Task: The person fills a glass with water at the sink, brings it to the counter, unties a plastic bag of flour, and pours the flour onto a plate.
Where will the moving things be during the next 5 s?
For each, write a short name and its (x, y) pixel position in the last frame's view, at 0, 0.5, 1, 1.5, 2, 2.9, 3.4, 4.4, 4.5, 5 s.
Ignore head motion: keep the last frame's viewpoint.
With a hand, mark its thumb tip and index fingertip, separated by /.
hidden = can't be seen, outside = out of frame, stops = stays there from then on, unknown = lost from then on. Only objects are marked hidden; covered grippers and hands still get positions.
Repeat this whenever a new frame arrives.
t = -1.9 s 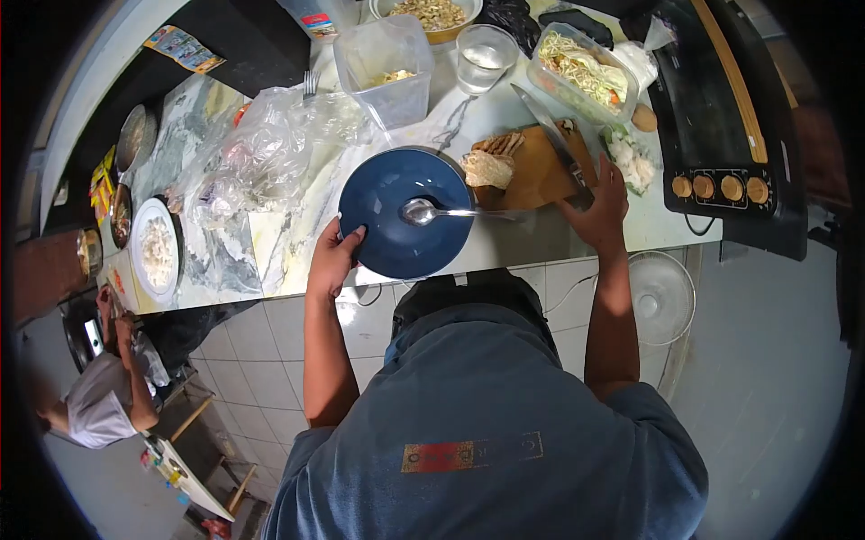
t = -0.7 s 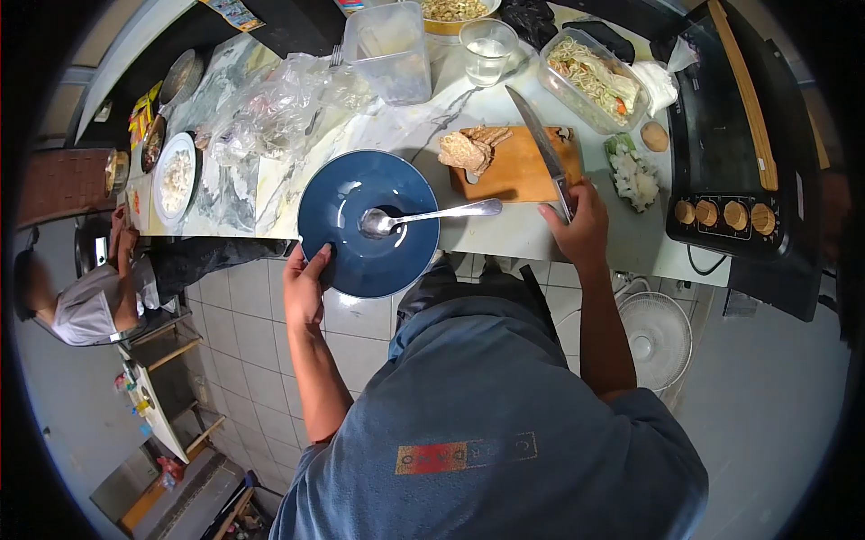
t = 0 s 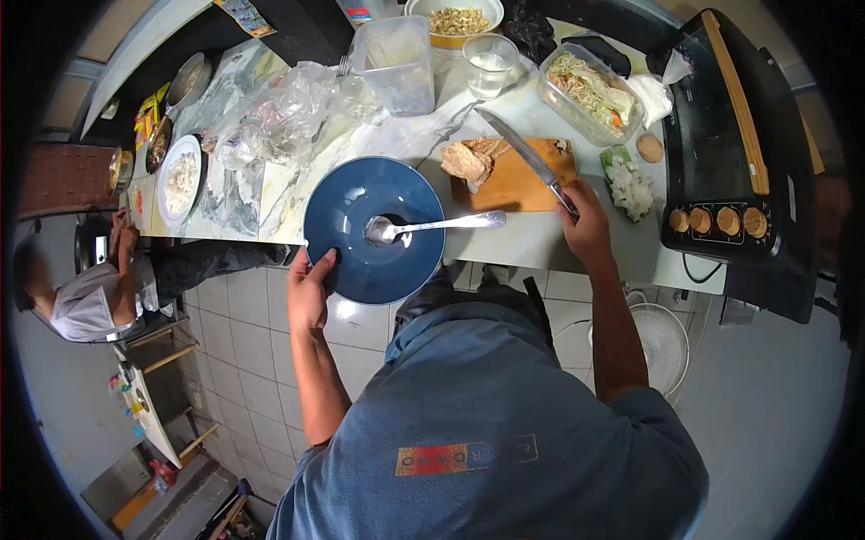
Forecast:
dark blue deep plate: (374, 229) (379, 226) (389, 217) (525, 193) (585, 206) (590, 201) (578, 191) (555, 169) stops
metal spoon: (427, 225) (426, 224) (436, 220) (543, 217) (590, 233) (593, 229) (581, 217) (562, 197) stops
wooden cutting board: (514, 175) (497, 173) (472, 173) (427, 166) (427, 166) (433, 177) (426, 175) (438, 175) stops
kitchen knife: (530, 158) (512, 156) (491, 159) (501, 155) (511, 151) (501, 179) (494, 180) (487, 176) (486, 176) (480, 172)
pile of sliced tempeh: (470, 161) (449, 160) (436, 147) (423, 158) (423, 158) (408, 165) (397, 170) (389, 173) (386, 172) (394, 172)
left hand: (331, 253)/(331, 236) (335, 249)/(337, 232) (344, 237)/(345, 221) (483, 178)/(487, 169) (566, 179)/(565, 176) (525, 171)/(524, 159) (513, 162)/(511, 148) (486, 156)/(481, 151) (482, 155)/(477, 151) (429, 154)/(427, 152)
right hand: (561, 207)/(567, 190) (539, 204)/(546, 184) (517, 204)/(527, 179) (632, 212)/(608, 200) (634, 225)/(623, 219) (632, 229)/(624, 222) (621, 214)/(612, 206) (594, 197)/(590, 191) (598, 197)/(594, 193) (593, 163)/(602, 159)

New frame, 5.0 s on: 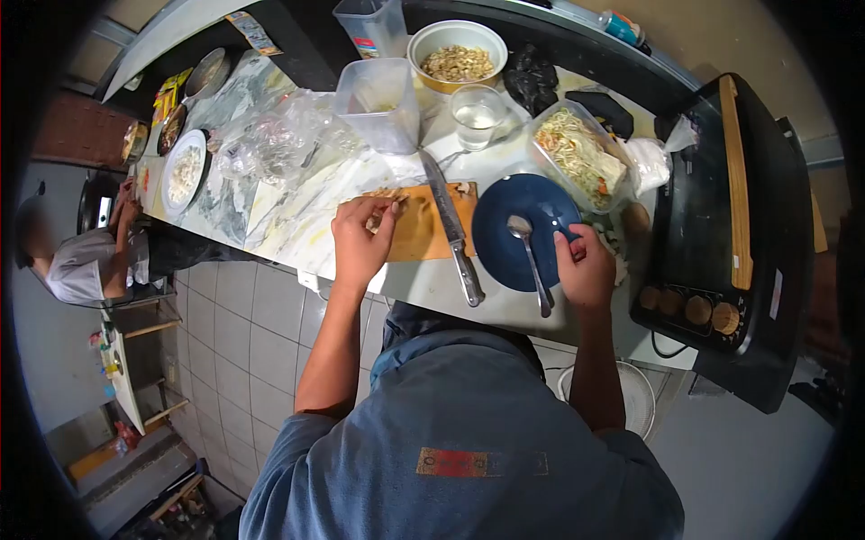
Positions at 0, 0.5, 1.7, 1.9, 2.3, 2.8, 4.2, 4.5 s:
small plastic bag of flour: (649, 162) (649, 162) (649, 162) (649, 162) (644, 157) (640, 160) (405, 209) (397, 217)
left hand: (392, 210)/(392, 207) (285, 157)/(269, 141) (290, 169)/(281, 145) (291, 164)/(270, 134) (333, 198)/(311, 173) (334, 230)/(328, 220) (379, 199)/(380, 177) (386, 227)/(382, 193)
right hand: (558, 236)/(571, 232) (469, 203)/(485, 196) (512, 213)/(526, 210) (606, 202)/(618, 204) (650, 149)/(669, 148) (660, 151)/(659, 153) (414, 209)/(408, 200) (412, 228)/(406, 220)

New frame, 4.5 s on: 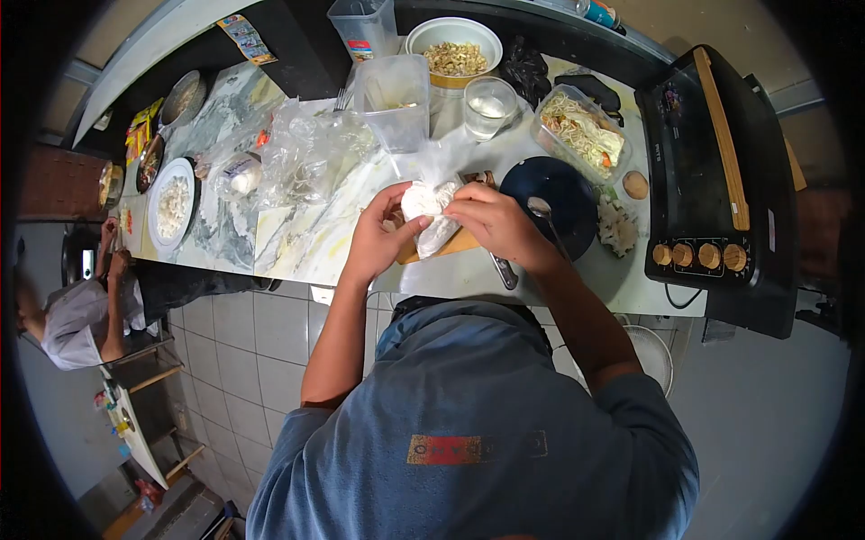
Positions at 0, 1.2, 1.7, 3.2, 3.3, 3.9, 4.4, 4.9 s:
small plastic bag of flour: (432, 211) (482, 226) (482, 225) (471, 224) (471, 224) (471, 225) (465, 232) (464, 231)
left hand: (427, 221)/(414, 188) (464, 235)/(466, 215) (464, 231)/(465, 218) (467, 238)/(470, 223) (467, 234)/(470, 221) (466, 230)/(463, 217) (464, 226)/(463, 217) (451, 215)/(452, 207)
right hand: (458, 218)/(451, 210) (490, 192)/(483, 200) (492, 226)/(502, 188) (492, 232)/(489, 224) (493, 230)/(490, 223) (486, 227)/(488, 218) (479, 220)/(476, 209) (475, 210)/(474, 203)

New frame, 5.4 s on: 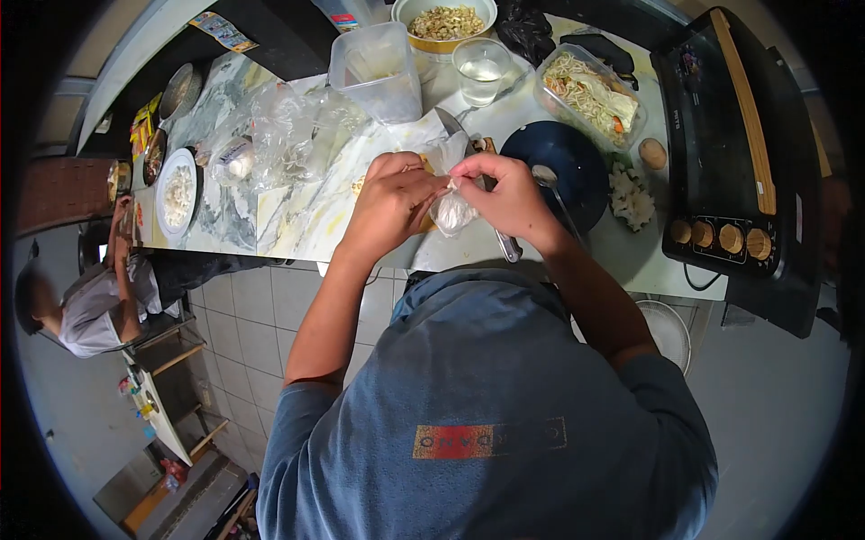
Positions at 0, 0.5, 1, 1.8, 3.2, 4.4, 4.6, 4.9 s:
left hand: (438, 195)/(445, 179) (438, 195)/(441, 184) (442, 187)/(445, 177) (442, 194)/(448, 185) (451, 192)/(452, 179) (457, 191)/(460, 182) stops
right hand: (460, 182)/(456, 173) (461, 182)/(460, 170) (465, 183)/(464, 171) (464, 191)/(463, 178) (481, 161)/(460, 166) (490, 166)/(471, 183) (498, 166)/(464, 166) (487, 192)/(480, 179)

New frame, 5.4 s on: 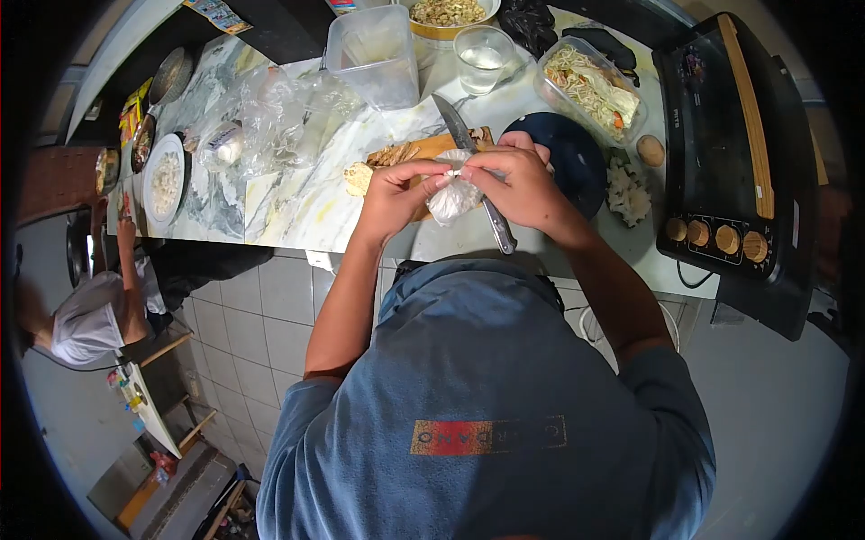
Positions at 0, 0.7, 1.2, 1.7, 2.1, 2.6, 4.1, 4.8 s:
right hand: (468, 178)/(467, 169) (464, 175)/(461, 171) (463, 178)/(462, 177) (455, 180)/(451, 179) (465, 172)/(467, 161) (460, 169)/(458, 171) stops

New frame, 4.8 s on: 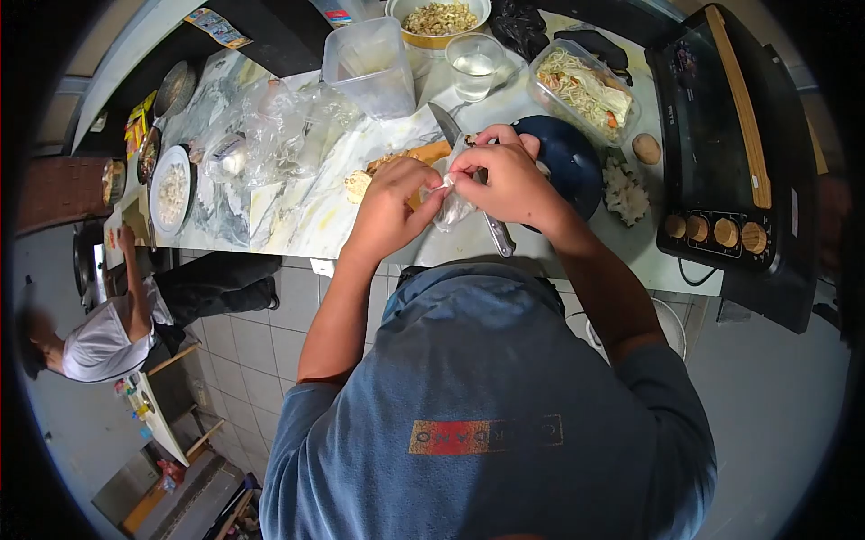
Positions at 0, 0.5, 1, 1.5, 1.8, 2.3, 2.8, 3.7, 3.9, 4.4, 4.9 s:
small plastic bag of flour: (451, 204) (450, 205) (456, 206) (452, 206) (452, 207) (454, 204) (452, 196) (443, 197) (444, 193) stops
left hand: (440, 191)/(435, 186) (438, 192)/(433, 183) (438, 192)/(434, 185) (438, 188)/(430, 179) (442, 189)/(429, 184) (440, 205)/(438, 195) (434, 190)/(435, 188) (361, 137)/(385, 124) (409, 168)/(410, 143) (420, 175)/(418, 170) (409, 155)/(404, 134)
right hand: (459, 180)/(457, 175) (458, 176)/(460, 171) (458, 177)/(467, 176) (452, 178)/(461, 176) (460, 180)/(466, 178) (460, 182)/(462, 176) (461, 178)/(463, 170) (440, 179)/(440, 164) (443, 166)/(446, 154) (456, 162)/(452, 146) (455, 158)/(458, 153)

